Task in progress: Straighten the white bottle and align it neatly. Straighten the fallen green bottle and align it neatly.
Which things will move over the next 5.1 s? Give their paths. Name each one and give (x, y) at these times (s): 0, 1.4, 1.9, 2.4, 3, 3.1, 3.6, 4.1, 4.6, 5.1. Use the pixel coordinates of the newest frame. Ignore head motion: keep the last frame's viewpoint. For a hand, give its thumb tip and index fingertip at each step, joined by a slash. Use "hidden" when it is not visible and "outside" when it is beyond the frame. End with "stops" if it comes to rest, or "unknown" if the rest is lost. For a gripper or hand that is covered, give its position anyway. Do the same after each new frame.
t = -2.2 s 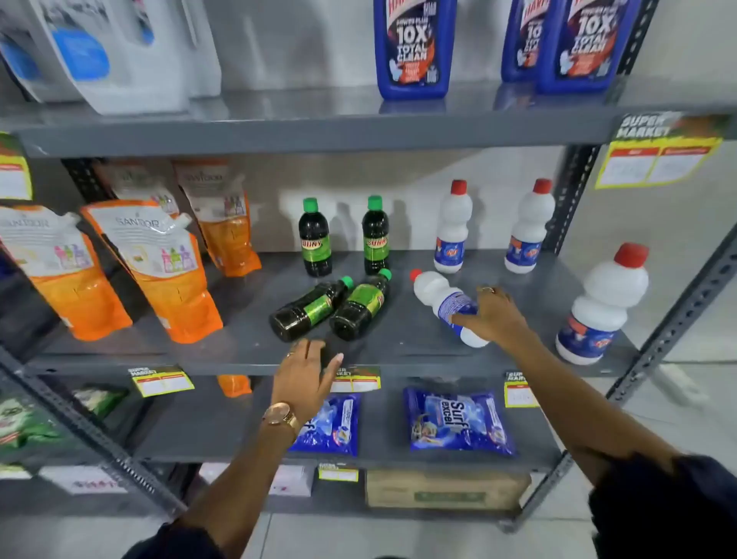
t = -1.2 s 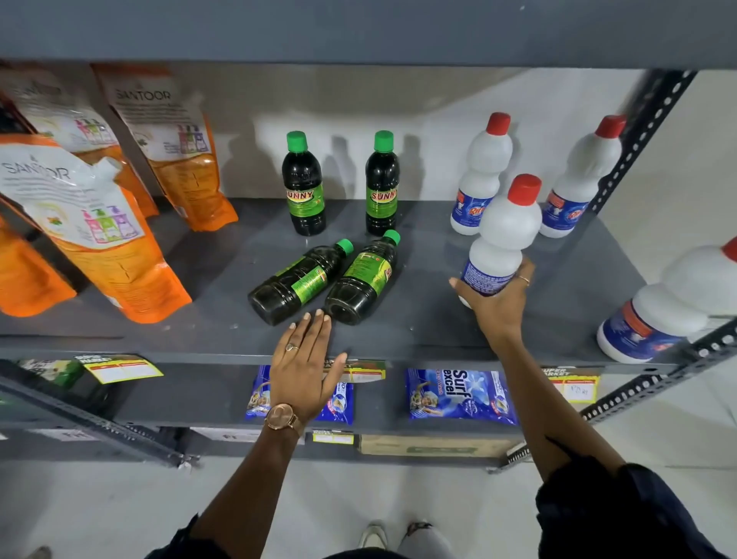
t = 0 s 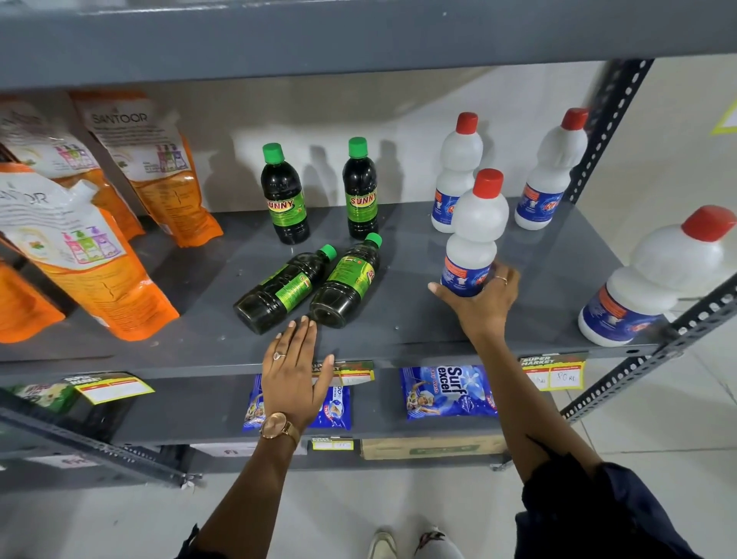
white bottle with red cap: (473, 236) (502, 286) stops
dark bottle with green cap: (347, 281) (347, 281) (347, 281) (351, 277) (360, 248) (357, 243) (354, 247) (375, 302) stops
left hand: (331, 347)/(312, 329) (329, 358)/(307, 328) (258, 357)/(243, 319) (215, 337)/(225, 315) (216, 333)/(222, 316) stops
right hand: (437, 282)/(485, 259) (462, 338)/(499, 318) (385, 348)/(393, 355) (337, 267)/(365, 283) (337, 282)/(371, 260) (322, 276)/(369, 261) (325, 287)/(362, 269) (344, 351)/(380, 324) (343, 353)/(385, 316) (244, 292)/(288, 310)

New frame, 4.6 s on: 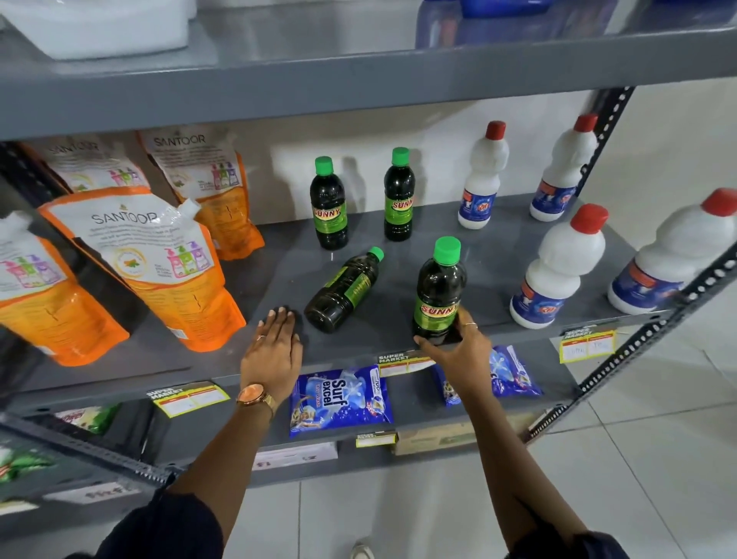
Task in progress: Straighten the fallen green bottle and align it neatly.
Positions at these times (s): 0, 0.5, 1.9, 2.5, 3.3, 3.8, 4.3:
dark bottle with green cap: (344, 290) (344, 292) (345, 256) (344, 256) (333, 307) (328, 307) (325, 306)
left hand: (295, 335)/(288, 319) (290, 337)/(283, 321) (288, 341)/(282, 318) (288, 341)/(282, 316) (303, 363)/(289, 310) (345, 358)/(314, 319) (355, 356)/(314, 317)
right hand: (416, 341)/(446, 306) (326, 293)/(354, 308) (309, 289)/(354, 262) (322, 293)/(353, 265) (314, 363)/(349, 319) (416, 346)/(441, 312) (421, 347)/(449, 301)

